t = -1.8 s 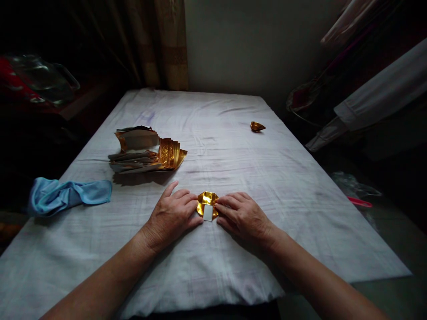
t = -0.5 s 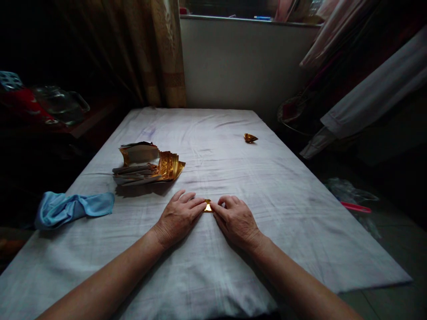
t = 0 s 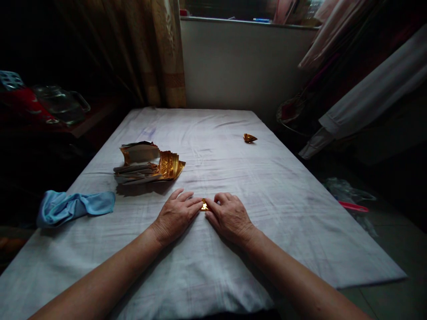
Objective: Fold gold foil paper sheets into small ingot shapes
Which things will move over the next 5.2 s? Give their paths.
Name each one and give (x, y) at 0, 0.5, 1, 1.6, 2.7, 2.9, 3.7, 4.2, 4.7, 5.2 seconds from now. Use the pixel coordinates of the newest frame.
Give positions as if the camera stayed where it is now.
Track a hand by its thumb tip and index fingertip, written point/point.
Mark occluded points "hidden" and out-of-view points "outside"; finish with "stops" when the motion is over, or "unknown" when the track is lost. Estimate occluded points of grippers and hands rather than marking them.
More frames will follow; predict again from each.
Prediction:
gold foil paper ingot: (204, 205) (204, 206) (205, 204) (205, 201) (203, 191) (201, 191) (200, 191) (202, 185) (234, 148) (247, 145)
left hand: (199, 209)/(204, 205) (195, 207)/(197, 205) (194, 204)/(194, 206) (198, 203)/(193, 208) (190, 194)/(192, 192) (187, 192)/(190, 188) (189, 191)/(190, 191) (189, 182)/(191, 187) (184, 181)/(185, 188) (185, 183)/(185, 190)
right hand: (207, 212)/(206, 202) (212, 211)/(210, 204) (211, 207)/(212, 206) (210, 201)/(212, 205) (216, 193)/(213, 195) (214, 191)/(210, 192) (211, 189)/(208, 192) (215, 183)/(214, 188) (241, 150)/(243, 150) (255, 146)/(255, 148)

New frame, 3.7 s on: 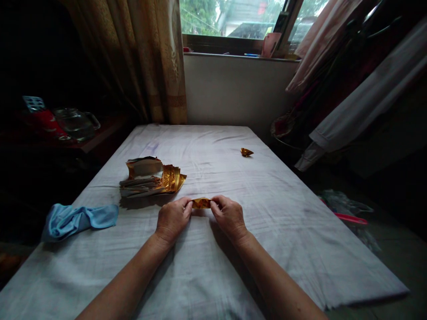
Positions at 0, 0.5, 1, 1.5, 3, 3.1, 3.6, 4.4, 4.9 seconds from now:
gold foil paper ingot: (202, 204) (204, 198) (233, 163) (245, 160) (233, 159) (232, 159) (235, 152) stops
left hand: (190, 204)/(192, 204) (191, 195)/(192, 201) (187, 194)/(187, 201) stops
right hand: (212, 202)/(209, 205) (216, 196)/(215, 201) (239, 164)/(242, 164) (253, 161)/(253, 162) (233, 165)/(238, 155) (231, 165)/(235, 155) (232, 155)/(240, 147) (234, 157)/(237, 151) (231, 161)/(232, 155)

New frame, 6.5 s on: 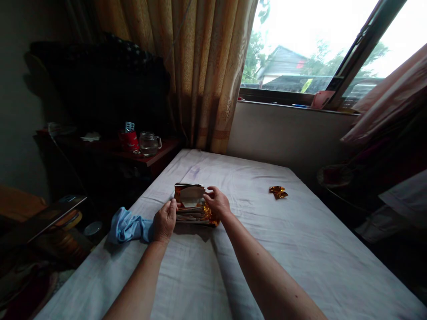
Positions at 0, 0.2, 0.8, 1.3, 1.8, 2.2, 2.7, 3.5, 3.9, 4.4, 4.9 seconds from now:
gold foil sheet with white back: (190, 196) (191, 195) (231, 216) (247, 246) (247, 256) stops
left hand: (174, 201)/(178, 210) (174, 201)/(178, 209) (209, 220)/(209, 207) (238, 263)/(237, 264) (238, 264)/(239, 262) (243, 258)/(237, 254) (237, 248)/(234, 222) (255, 290)/(255, 257) stops
right hand: (205, 195)/(205, 193) (205, 194)/(205, 196) (241, 215)/(242, 219) (261, 254)/(254, 246) (257, 278)/(260, 279) (261, 265)/(259, 267) (258, 250)/(256, 249) (258, 252)/(256, 246) (255, 255)/(251, 254) (256, 252)/(258, 254) (259, 250)/(257, 247)

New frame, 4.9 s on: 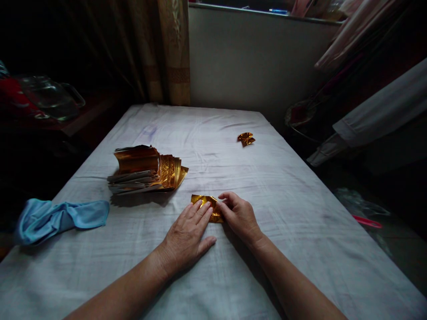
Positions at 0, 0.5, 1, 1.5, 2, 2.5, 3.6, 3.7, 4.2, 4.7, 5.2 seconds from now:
left hand: (213, 238)/(213, 209) (213, 237)/(211, 210) (212, 237)/(212, 211) (213, 237)/(212, 210) (196, 201)/(198, 193) (196, 199)/(195, 200) (203, 217)/(200, 207) (203, 218)/(200, 207) (200, 219)/(200, 206) (200, 219)/(200, 207) (203, 218)/(201, 205)
right hand: (218, 203)/(218, 199) (213, 205)/(210, 206) (211, 209)/(210, 211) (225, 200)/(223, 201) (223, 201)/(220, 199) (222, 203)/(219, 200) (221, 203)/(221, 205) (220, 206)/(221, 208) (206, 219)/(217, 208) (225, 217)/(221, 204) (209, 238)/(208, 210)

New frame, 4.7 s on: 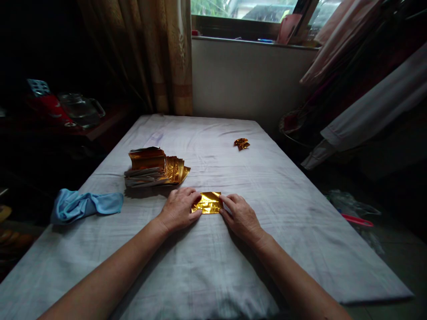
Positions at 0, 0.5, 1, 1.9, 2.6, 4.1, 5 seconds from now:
left hand: (200, 210)/(201, 200) (203, 209)/(201, 198) (192, 210)/(198, 196) (211, 240)/(209, 208) (208, 241)/(206, 209) (200, 214)/(202, 204) (196, 202)/(194, 206)
right hand: (222, 209)/(218, 197) (208, 226)/(207, 202) (212, 227)/(212, 204) (213, 232)/(211, 207) (216, 240)/(216, 214) (219, 212)/(217, 206) (221, 202)/(222, 207)

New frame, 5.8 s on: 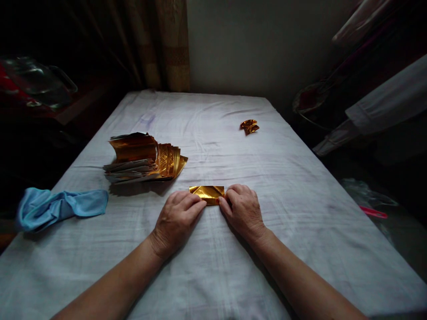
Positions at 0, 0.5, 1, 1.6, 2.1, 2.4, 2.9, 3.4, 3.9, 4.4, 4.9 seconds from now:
left hand: (201, 208)/(205, 203) (210, 228)/(211, 207) (210, 227)/(210, 204) (201, 229)/(200, 205) (199, 227)/(199, 205) (198, 228)/(197, 205) (196, 226)/(196, 205) (197, 226)/(197, 204) (198, 227)/(197, 204) (199, 227)/(197, 204) (186, 209)/(186, 190)
right hand: (220, 196)/(225, 202) (221, 197)/(225, 202) (217, 209)/(212, 198) (218, 216)/(219, 198) (208, 214)/(204, 196) (220, 214)/(218, 196) (214, 196)/(216, 181) (213, 199)/(214, 187) (215, 198)/(214, 191) (217, 197)/(213, 194) (222, 194)/(219, 197)

